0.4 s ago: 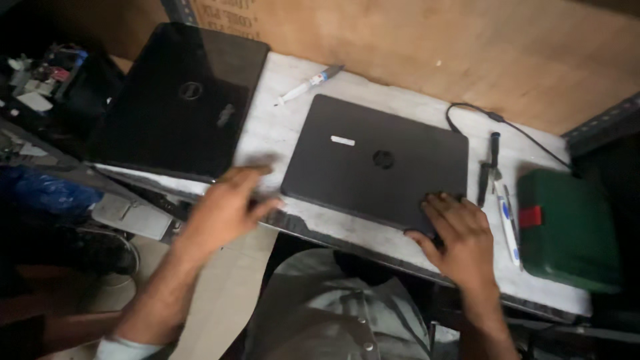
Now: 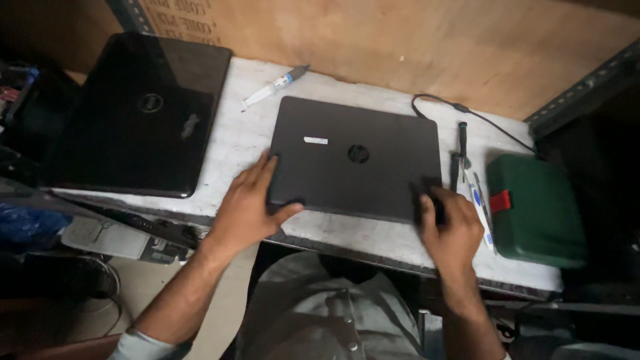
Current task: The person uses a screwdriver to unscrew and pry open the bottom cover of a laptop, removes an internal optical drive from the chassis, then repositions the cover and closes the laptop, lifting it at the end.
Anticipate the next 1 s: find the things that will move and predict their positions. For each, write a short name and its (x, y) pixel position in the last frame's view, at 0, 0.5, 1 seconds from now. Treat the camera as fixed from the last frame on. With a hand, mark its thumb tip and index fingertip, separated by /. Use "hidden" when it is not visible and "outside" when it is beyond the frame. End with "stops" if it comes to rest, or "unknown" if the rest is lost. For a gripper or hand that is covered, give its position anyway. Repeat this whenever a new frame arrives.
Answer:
dark gray HP laptop: (356, 158) (356, 166) (368, 168)
left hand: (300, 207)/(273, 156) (304, 153)/(271, 145) (313, 142)/(275, 138)
right hand: (426, 199)/(433, 190) (420, 222)/(442, 196) (424, 161)/(449, 122)

